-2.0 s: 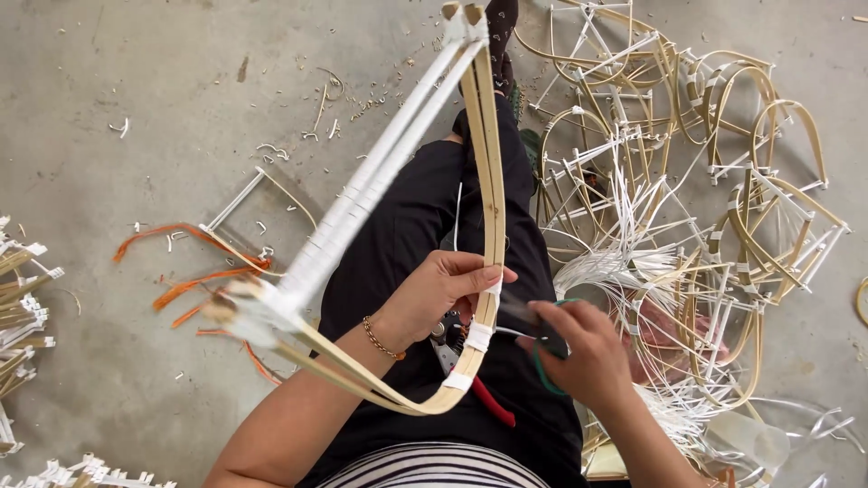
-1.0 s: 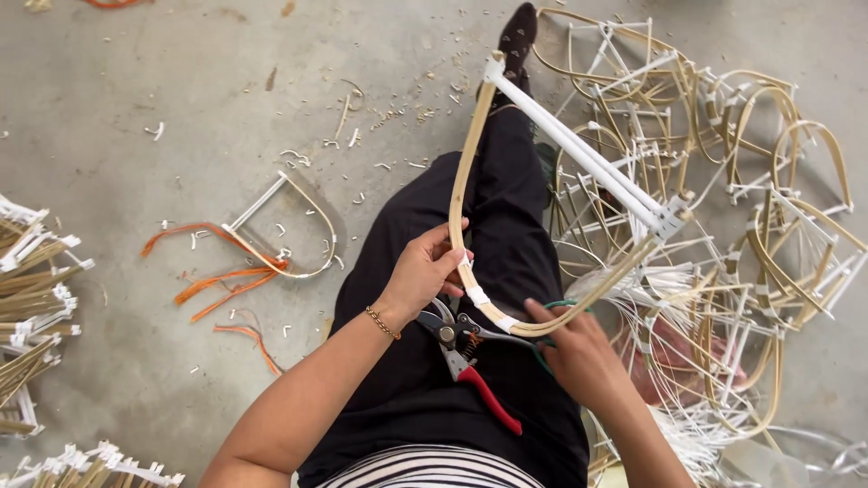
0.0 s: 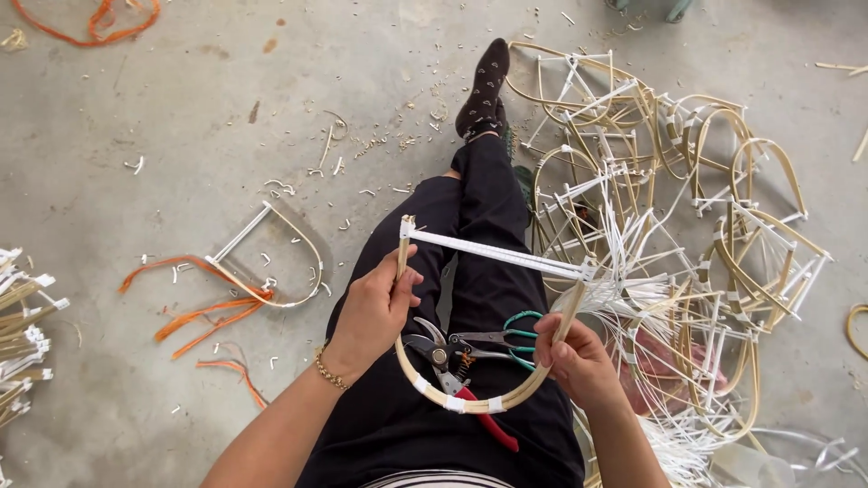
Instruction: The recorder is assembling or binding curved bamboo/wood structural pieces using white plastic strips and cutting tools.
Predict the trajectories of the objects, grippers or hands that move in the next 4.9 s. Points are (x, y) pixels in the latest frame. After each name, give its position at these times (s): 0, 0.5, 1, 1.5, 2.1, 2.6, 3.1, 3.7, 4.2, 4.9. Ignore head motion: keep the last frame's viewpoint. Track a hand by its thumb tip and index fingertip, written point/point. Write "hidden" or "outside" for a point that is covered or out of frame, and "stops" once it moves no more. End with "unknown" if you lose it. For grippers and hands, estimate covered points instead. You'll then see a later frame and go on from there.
double U-shaped bamboo frame with white crossbars: (488, 319) (477, 331) (408, 363) (394, 402) (414, 394) (342, 394) (336, 394) (336, 397) (355, 406) (366, 415)
green-handled scissors: (513, 340) (513, 340) (513, 340) (513, 340) (513, 340) (513, 340) (501, 320) (490, 262) (485, 256) (485, 256)
red-handled pruning shears: (454, 373) (454, 373) (454, 373) (454, 373) (454, 373) (454, 373) (454, 373) (454, 373) (451, 345) (495, 359)
left hand: (413, 271)/(414, 247) (407, 280)/(416, 260) (389, 240)/(412, 233) (447, 316)/(443, 334) (435, 282)/(446, 259) (372, 275)/(388, 279) (370, 276)/(388, 283) (370, 283)/(389, 290) (398, 294)/(417, 301) (414, 304)/(432, 305)
right hand: (559, 346)/(536, 329) (536, 399)/(530, 366) (492, 401)/(479, 382) (480, 333)/(467, 305) (505, 314)/(497, 290) (464, 416)/(476, 328) (491, 305)/(496, 294) (470, 263)/(485, 253) (523, 399)/(531, 337) (539, 400)/(554, 326)

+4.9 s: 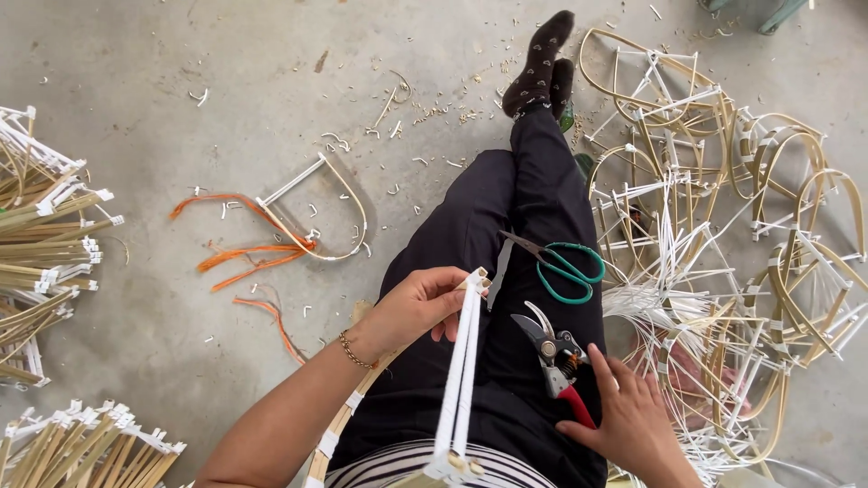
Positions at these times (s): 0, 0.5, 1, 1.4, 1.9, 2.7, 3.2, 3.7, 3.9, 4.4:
double U-shaped bamboo frame with white crossbars: (407, 393) (422, 417) (418, 412) (424, 354) (427, 374) (420, 371) (420, 343) (429, 408) (436, 417) (456, 405)
red-handled pruning shears: (559, 366) (586, 369) (661, 362) (557, 368) (557, 368) (557, 368) (542, 375) (576, 375) (568, 384) (549, 351)
left hand: (470, 292)/(486, 296) (501, 344)/(511, 361) (492, 335)/(503, 348) (478, 314)/(497, 292) (510, 417)/(515, 390) (511, 416)/(508, 394) (460, 275)/(490, 244) (501, 319)/(521, 319) (507, 333)/(522, 338) (512, 323)/(527, 327)
right hand: (567, 408)/(595, 338) (592, 377)/(598, 343) (588, 375)/(603, 349) (567, 368)/(561, 336) (546, 378)/(553, 419) (517, 397)/(543, 439) (559, 426)/(579, 352) (562, 441)/(551, 371) (550, 453)/(547, 362) (543, 434)/(541, 372)

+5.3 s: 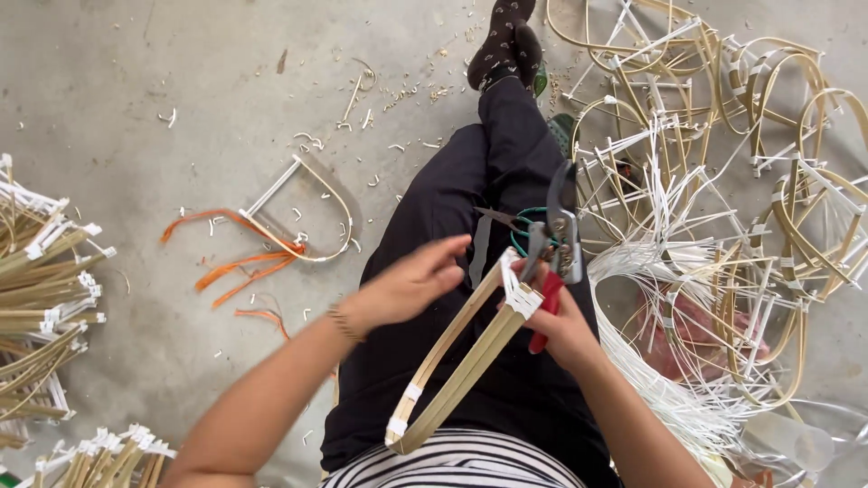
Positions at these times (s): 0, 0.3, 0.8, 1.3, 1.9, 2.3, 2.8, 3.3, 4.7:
double U-shaped bamboo frame with white crossbars: (468, 346) (412, 340) (437, 391) (421, 396) (413, 405) (418, 405) (470, 288) (479, 255) (319, 205)
red-handled pruning shears: (553, 258) (574, 292) (557, 335) (533, 360) (541, 351) (536, 354) (498, 351) stops
left hand: (458, 272)/(468, 241) (489, 284)/(500, 292) (484, 307)/(487, 312) (480, 310)/(489, 310) (480, 312)/(495, 306) (480, 324)/(497, 316) (424, 205)/(438, 178) (348, 162)/(385, 117) (461, 235)/(451, 196)
right hand: (518, 314)/(513, 268) (551, 356)/(541, 299) (556, 396)/(547, 354) (539, 397)/(530, 349) (548, 411)/(531, 319) (541, 401)/(537, 331) (531, 402)/(526, 331) (525, 347)/(519, 325) (631, 324)/(633, 319)

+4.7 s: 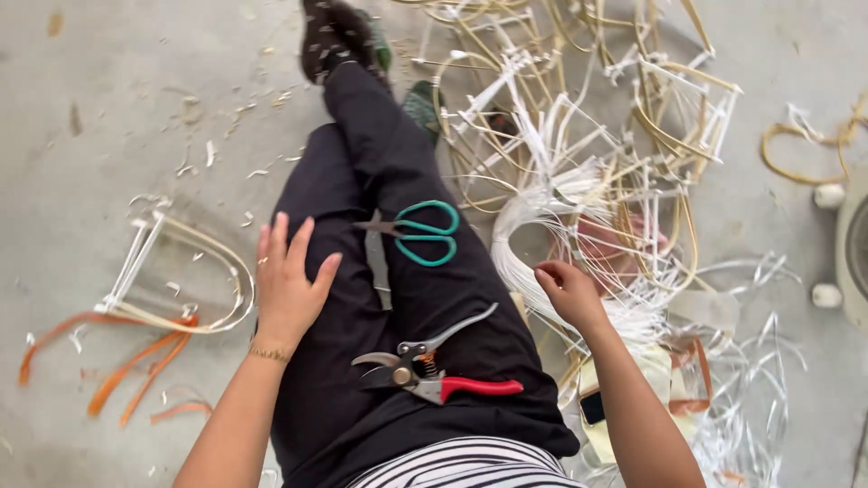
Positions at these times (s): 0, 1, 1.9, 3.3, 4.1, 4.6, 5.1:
U-shaped bamboo frame with white bindings and one crossbar: hidden (430, 250) (425, 283) (268, 465) (421, 299) stops
U-shaped bamboo frame with one white crossbar: hidden (378, 175) (368, 229) (671, 108) (636, 207) (626, 196) (639, 207)
left hand: (335, 259)/(307, 220) (332, 215)/(329, 188) (303, 266)/(326, 233) (164, 265)/(146, 264) (69, 389)/(83, 345) outside outside
right hand: (537, 274)/(539, 267) (411, 365)/(398, 347) (487, 261)/(453, 242) (734, 217)/(726, 226) (720, 210)/(704, 243) (720, 196)/(703, 229) (725, 231)/(714, 236)

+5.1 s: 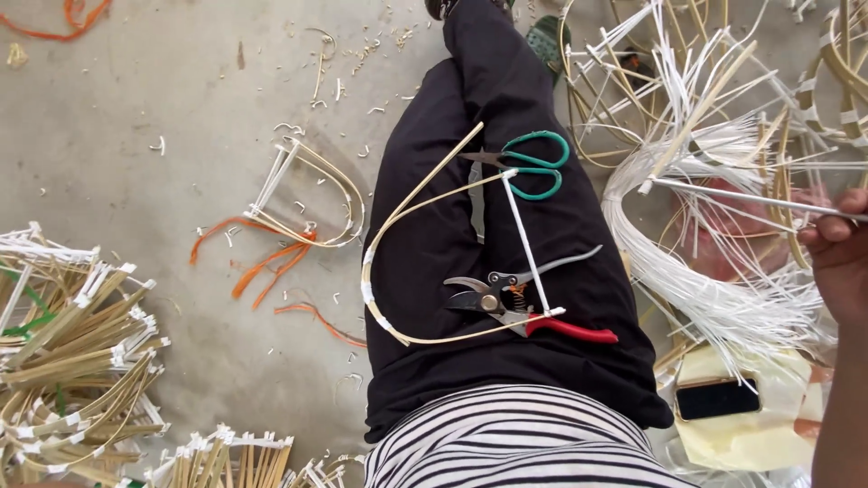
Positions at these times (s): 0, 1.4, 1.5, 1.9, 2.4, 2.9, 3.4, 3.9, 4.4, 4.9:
green-handled scissors: (523, 163) (522, 207) (555, 240) (504, 292) (500, 294) (517, 295) (514, 297) (500, 306) (498, 294) (503, 310)
U-shaped bamboo frame with white bindings and one crossbar: (454, 251) (310, 132) (312, 141) (365, 167) (382, 193) (388, 179) (395, 158) (377, 157) (388, 149) (352, 162)
left hand: (9, 376)/(39, 351) (273, 165)/(308, 121) (278, 156)/(325, 118) (315, 142)/(372, 117) (331, 177)/(386, 152) (351, 186)/(403, 152) (378, 216)/(440, 181) (379, 237)/(430, 187) (394, 238)/(446, 204) (322, 201)/(379, 154)
right hand: outside/(859, 228) (536, 235)/(510, 184) (517, 266)/(513, 216) (465, 317)/(426, 302) (461, 317)/(433, 315) (482, 313)/(457, 320) (492, 292)/(439, 309) (476, 302)/(441, 324) (471, 294)/(448, 316) (462, 322)/(458, 329)

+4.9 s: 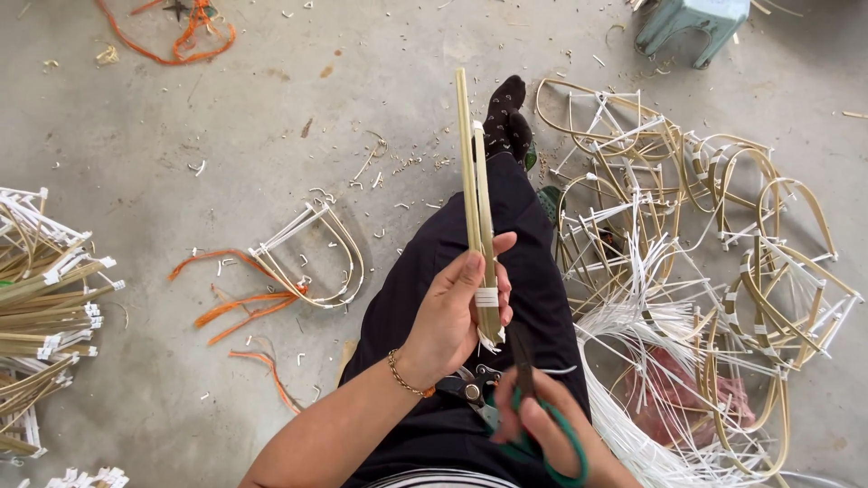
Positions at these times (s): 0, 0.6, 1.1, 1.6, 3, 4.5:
green-handled scissors: (534, 404) (526, 387) (574, 390) (505, 410) stops
U-shaped bamboo frame with white bindings and one crossbar: (481, 237) (492, 233) (524, 207) (555, 323) (587, 288) (434, 277)
tangled bunch of bamboo frames: hidden hidden hidden hidden (683, 264) (638, 266)
left hand: (472, 253)/(512, 238) (490, 279)/(524, 255) (478, 224)/(486, 216) (492, 304)/(501, 302) (532, 277)/(533, 270) (415, 270)/(426, 269)
right hand: (528, 386)/(507, 400) (534, 360)/(493, 384) (528, 393)/(536, 358) (607, 308)/(657, 266) (650, 373)/(621, 362) (630, 271)/(637, 267)

